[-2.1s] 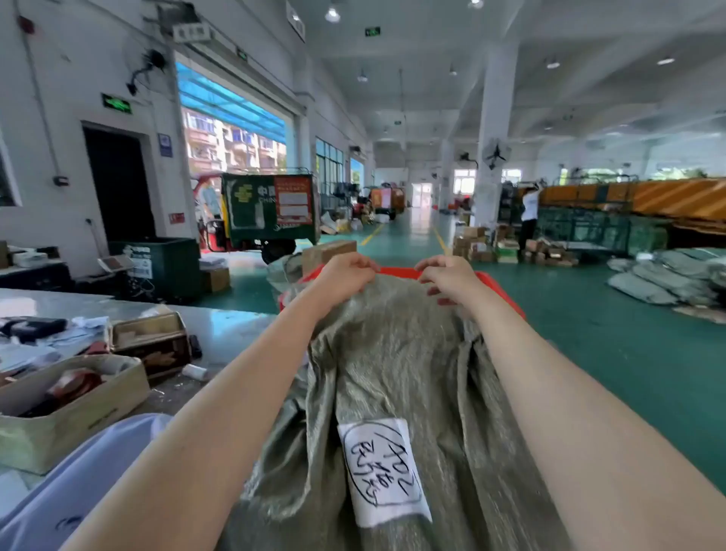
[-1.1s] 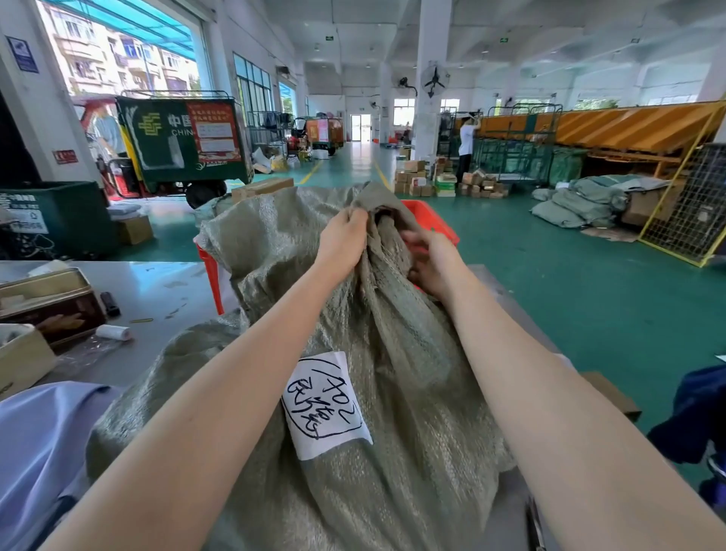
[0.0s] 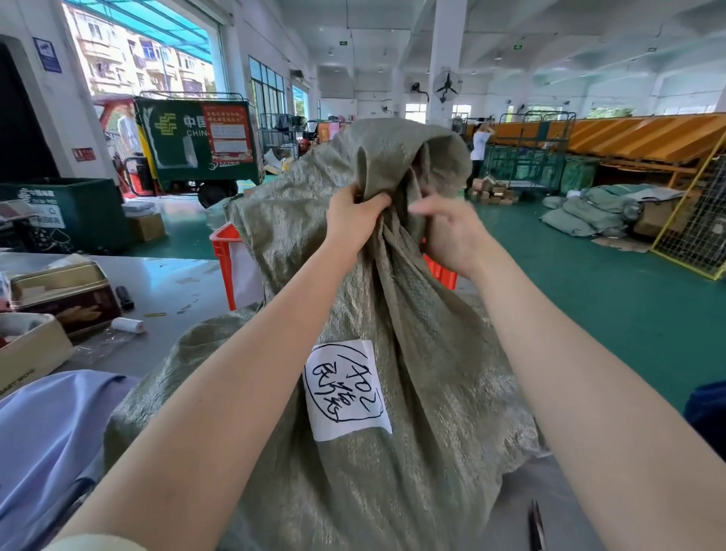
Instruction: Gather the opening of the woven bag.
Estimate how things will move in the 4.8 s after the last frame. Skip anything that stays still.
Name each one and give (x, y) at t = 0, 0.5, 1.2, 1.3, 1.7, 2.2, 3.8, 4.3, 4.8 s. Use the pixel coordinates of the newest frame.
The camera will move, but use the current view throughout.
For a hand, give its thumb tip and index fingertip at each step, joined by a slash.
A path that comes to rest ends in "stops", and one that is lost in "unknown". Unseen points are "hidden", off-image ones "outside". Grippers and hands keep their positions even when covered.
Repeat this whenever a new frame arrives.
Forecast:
gray-green woven bag: (369, 341) (366, 335) (369, 341) (370, 341) (372, 330) (373, 332) hidden (374, 360) (373, 368)
left hand: (390, 202)/(391, 199) (341, 190)/(332, 176) (347, 227)/(336, 207) (348, 218)/(336, 192) (364, 207)/(357, 176) (372, 241)/(361, 230) unknown
right hand: (403, 211)/(383, 194) (391, 238)/(396, 226) (381, 243)/(371, 244) (371, 250)/(359, 255) (377, 247)/(369, 226) (389, 235)/(384, 232) unknown

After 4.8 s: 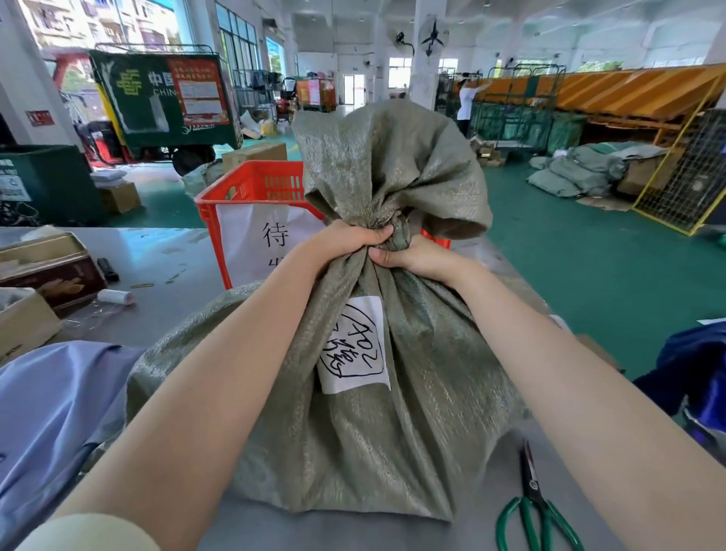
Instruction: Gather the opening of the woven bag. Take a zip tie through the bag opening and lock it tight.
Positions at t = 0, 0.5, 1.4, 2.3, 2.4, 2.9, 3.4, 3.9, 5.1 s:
gray-green woven bag: (369, 329) (370, 321) (340, 301) (340, 301) (340, 301) (340, 301) (340, 301) (340, 301) (380, 309)
black zip tie: hidden hidden hidden (602, 448) (600, 449) (614, 471) (601, 519) (588, 465) (506, 276)
left hand: (406, 231)/(384, 224) (415, 220)/(351, 206) (604, 351)/(605, 356) (580, 437)/(584, 443) (580, 433)/(581, 439) (611, 467)/(614, 477) (608, 530)/(606, 533) (625, 436)/(622, 426) (417, 257)/(405, 218)
right hand: (359, 255)/(378, 249) (386, 247)/(409, 255) (623, 334)/(625, 342) (626, 464)/(620, 454) (614, 470)/(614, 461) (610, 476)/(624, 492) (592, 461)/(595, 466) (589, 482)/(589, 488) (538, 289)/(566, 294)

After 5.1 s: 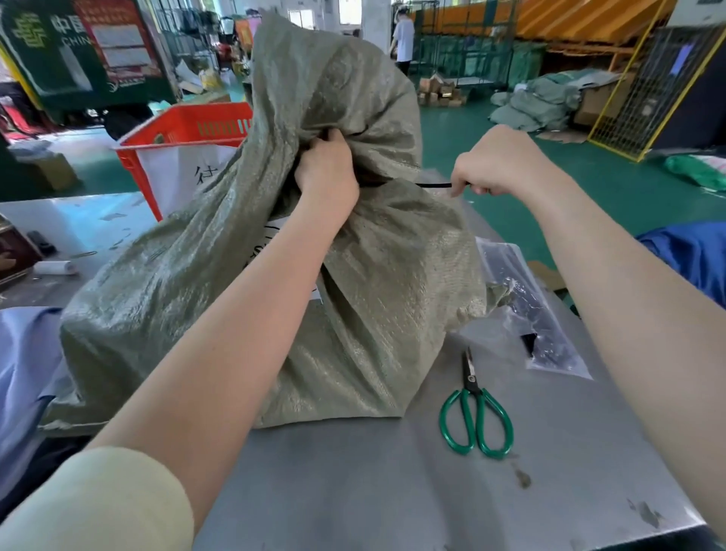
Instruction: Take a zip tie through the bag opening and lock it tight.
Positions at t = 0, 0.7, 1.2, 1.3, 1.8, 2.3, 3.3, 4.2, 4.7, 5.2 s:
gray-green woven bag: (335, 250) (319, 247) (315, 246) (314, 247) (318, 252) (312, 254) (307, 269) (308, 264) (324, 269) (326, 275)
black zip tie: (425, 185) (485, 222) hidden hidden hidden hidden (211, 161) (310, 186) (372, 176) (377, 202)
left hand: (345, 178)/(329, 140) (335, 142)/(344, 153) (304, 151)/(274, 168) (292, 157)/(286, 161) (284, 162)/(293, 175) (264, 149)/(277, 167) (256, 171)/(256, 182) (247, 155)/(242, 172) (331, 169)/(336, 163) (338, 160)/(324, 215)
right hand: (452, 193)/(473, 191) (368, 170)/(375, 163) (326, 174)/(320, 178) (325, 174)/(315, 178) (297, 156)/(300, 148) (335, 158)/(339, 166) (265, 171)/(251, 172) (302, 176)/(305, 178) (330, 172)/(332, 197) (338, 189)/(330, 201)

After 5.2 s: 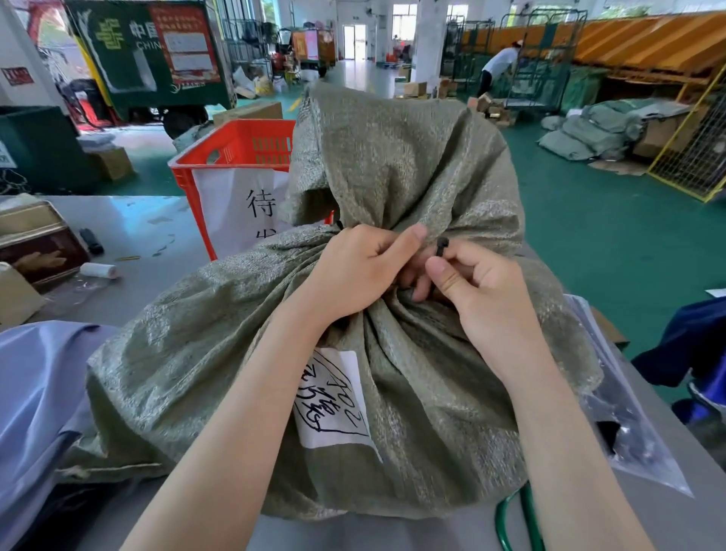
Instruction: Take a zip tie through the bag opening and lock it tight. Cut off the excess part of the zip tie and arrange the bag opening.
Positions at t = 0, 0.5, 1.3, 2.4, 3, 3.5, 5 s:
gray-green woven bag: (374, 324) (373, 319) (367, 319) (342, 297) (333, 292) (333, 292) (353, 292)
black zip tie: (440, 247) (430, 263) (414, 255) (403, 244) (392, 224) (392, 224) (439, 241)
green-handled scissors: (516, 511) (516, 511) (516, 511) (516, 511) (516, 511) (546, 516) (569, 330)
left hand: (424, 220)/(399, 283) (414, 240)/(403, 267) (412, 242)/(426, 256) (327, 215)/(339, 210) (535, 333)/(577, 301) (534, 495)/(528, 464) (408, 248)/(429, 227)
right hand: (422, 256)/(410, 271) (412, 278)/(413, 298) (396, 265)/(394, 291) (508, 315)/(509, 376) (560, 329)/(575, 406) (543, 494)/(538, 499) (548, 329)/(579, 329)

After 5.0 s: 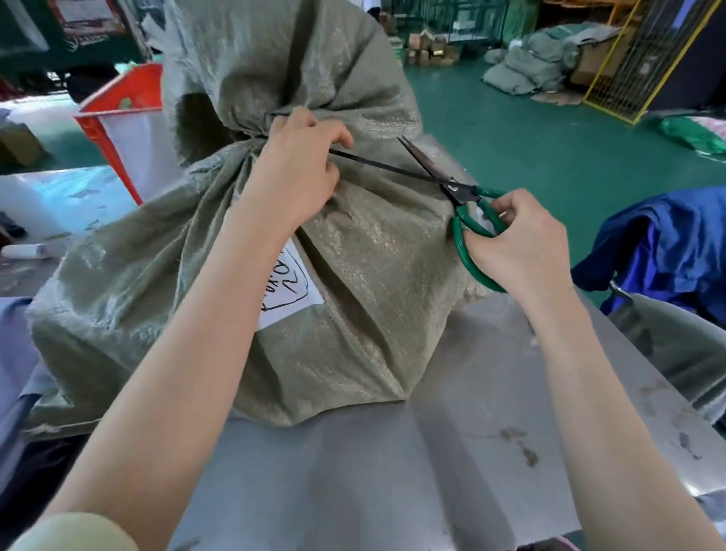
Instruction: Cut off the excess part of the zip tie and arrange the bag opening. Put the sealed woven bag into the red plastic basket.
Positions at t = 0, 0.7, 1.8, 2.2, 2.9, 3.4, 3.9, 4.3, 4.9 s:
black zip tie: (369, 162) (270, 74) (277, 67) (263, 133) stops
green-handled scissors: (465, 204) (372, 123) (324, 129) (418, 148) (622, 356) (619, 416) (611, 431) (611, 431) hidden
black zip tie tail piece: hidden hidden hidden (392, 62) (596, 285) (541, 385) (546, 396) hidden hidden
left hand: (329, 160)/(348, 140) (277, 85)/(289, 95) (280, 72)/(286, 97) (391, 72)/(385, 99) (580, 333)/(573, 326) (547, 435)/(541, 433) (508, 380)/(518, 369) (416, 273)/(431, 248) (242, 187)/(203, 196)
right hand: (459, 217)/(484, 213) (387, 151)/(404, 134) (340, 149)/(379, 137) (431, 163)/(477, 176) (579, 340)/(612, 367) (596, 426)/(605, 433) (569, 370)/(565, 368) (452, 244)/(444, 233) (291, 177)/(330, 140)

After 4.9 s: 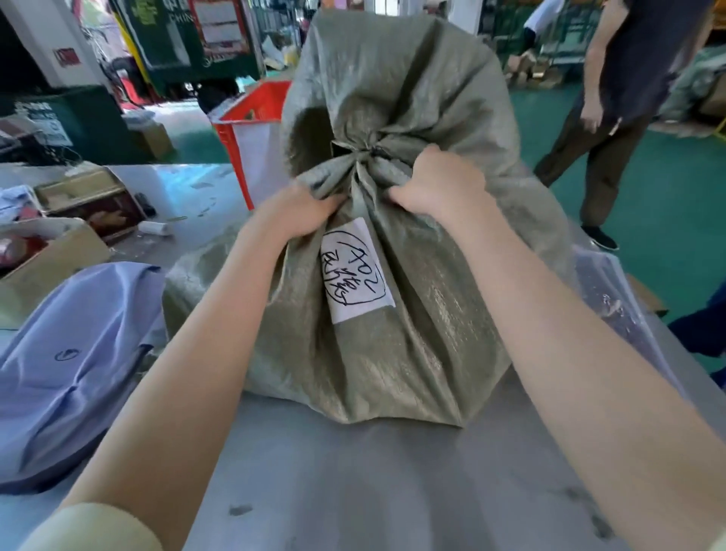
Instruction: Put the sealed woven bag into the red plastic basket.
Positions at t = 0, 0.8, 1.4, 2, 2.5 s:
gray-green woven bag: (374, 233) (353, 146) (331, 39) outside (365, 16)
black zip tie: (365, 149) outside outside outside outside
left hand: (343, 195)/(306, 199) outside outside outside outside
right hand: (389, 191)/(429, 160) outside outside outside outside

